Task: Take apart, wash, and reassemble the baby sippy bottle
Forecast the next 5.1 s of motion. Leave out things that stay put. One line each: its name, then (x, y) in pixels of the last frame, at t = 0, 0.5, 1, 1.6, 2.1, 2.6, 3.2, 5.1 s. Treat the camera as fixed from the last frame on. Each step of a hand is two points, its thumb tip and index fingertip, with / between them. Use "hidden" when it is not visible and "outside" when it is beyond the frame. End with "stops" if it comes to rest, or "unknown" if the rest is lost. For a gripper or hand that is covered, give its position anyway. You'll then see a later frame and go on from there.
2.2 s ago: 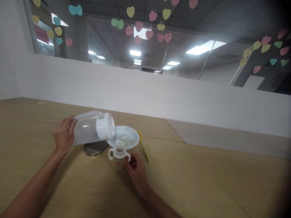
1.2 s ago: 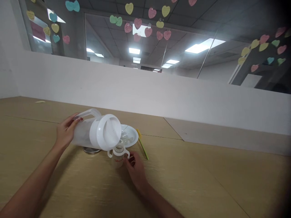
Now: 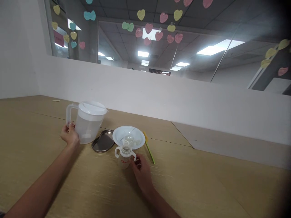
yellow sponge brush with green handle: (149, 148) (149, 148) (149, 148) (147, 147) (151, 145) (147, 139) (145, 142) (141, 142)
right hand: (131, 159)/(132, 159) (131, 159)/(132, 159) (136, 165)/(134, 157) (149, 158)/(150, 152) (152, 154)/(154, 147) (150, 155)/(150, 144) (146, 158)/(145, 146) (144, 154)/(142, 147)

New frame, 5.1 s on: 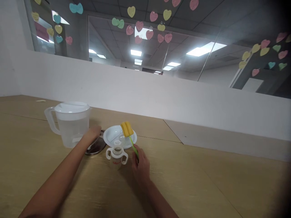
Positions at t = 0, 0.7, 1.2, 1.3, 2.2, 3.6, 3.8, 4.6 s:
clear dome bottle cap: hidden hidden (123, 126) (124, 133) (97, 138) stops
clear silicone nipple: hidden hidden hidden hidden hidden (101, 132) (96, 142) (97, 147)
white screw collar ring: (117, 143) (117, 143) (117, 143) (117, 143) (117, 143) (117, 143) (117, 143) (120, 130)

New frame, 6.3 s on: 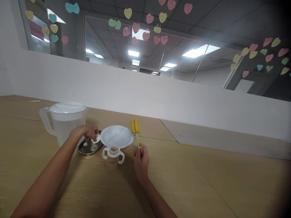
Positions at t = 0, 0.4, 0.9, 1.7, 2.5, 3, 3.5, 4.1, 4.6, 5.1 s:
baby bottle with white handles: (113, 157) (113, 157) (113, 157) (113, 126) (122, 133) (119, 132) (110, 121) (110, 121) (115, 150) (109, 158)
yellow sponge brush with green handle: (137, 137) (135, 139) (135, 138) (135, 138) (130, 148) (128, 142) (139, 139) (144, 143) (136, 146) (134, 144)
white screw collar ring: (96, 139) (92, 141) (94, 146) stops
left hand: (94, 140)/(97, 136) (92, 143)/(93, 140) (108, 140)/(109, 134) (114, 132)/(120, 121) (123, 139)/(134, 137) (119, 136)/(130, 132) (112, 123)/(119, 124) (111, 124)/(118, 115) (117, 155)/(118, 132) (109, 164)/(112, 140)
right hand: (138, 147)/(137, 145) (135, 148)/(135, 146) (136, 147)/(135, 145) (135, 151)/(134, 146) (132, 154)/(129, 149) (134, 150)/(132, 147) (146, 147)/(146, 148) (148, 150)/(147, 150) (138, 152)/(139, 147) (138, 152)/(135, 150)

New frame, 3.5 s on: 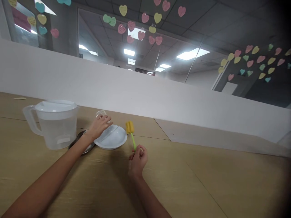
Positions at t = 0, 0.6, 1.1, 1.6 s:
baby bottle with white handles: (103, 120) (103, 120) (108, 149) (101, 159)
yellow sponge brush with green handle: (132, 138) (138, 142) (129, 145) (128, 143)
left hand: (105, 123)/(112, 124) (104, 123)/(111, 113) (109, 154)/(111, 131) (101, 164)/(104, 140)
right hand: (139, 146)/(139, 147) (142, 148)/(141, 148) (131, 151)/(132, 146) (132, 151)/(129, 149)

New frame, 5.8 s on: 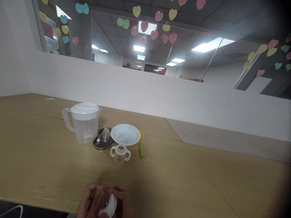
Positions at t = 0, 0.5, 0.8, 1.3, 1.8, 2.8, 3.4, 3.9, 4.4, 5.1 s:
clear silicone nipple: hidden hidden hidden (111, 141) (110, 136) (112, 140) (112, 138) (113, 137) (114, 136) hidden
white screw collar ring: hidden hidden hidden (114, 144) (113, 137) (117, 139) (117, 137) (118, 137) (118, 135) (107, 133)

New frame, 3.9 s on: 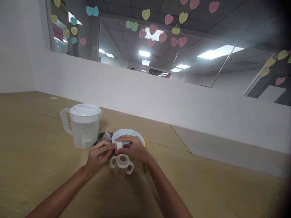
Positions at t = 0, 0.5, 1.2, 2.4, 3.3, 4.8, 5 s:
white screw collar ring: (119, 145) (120, 144) (107, 139) hidden (109, 150) hidden hidden
thin wire straw brush: (132, 140) (132, 140) (132, 140) (132, 140) (139, 121) (179, 119) (179, 121)
left hand: (113, 149)/(117, 147) (116, 149)/(119, 145) (105, 138)/(107, 138) (110, 145)/(103, 148) (110, 146)/(104, 149) (124, 127)/(126, 126) (128, 127)/(128, 125)
right hand: (116, 153)/(115, 141) (117, 150)/(117, 140) (121, 136)/(124, 125) (125, 139)/(124, 143) (136, 130)/(135, 127) (147, 121)/(146, 121) (145, 122)/(144, 123)

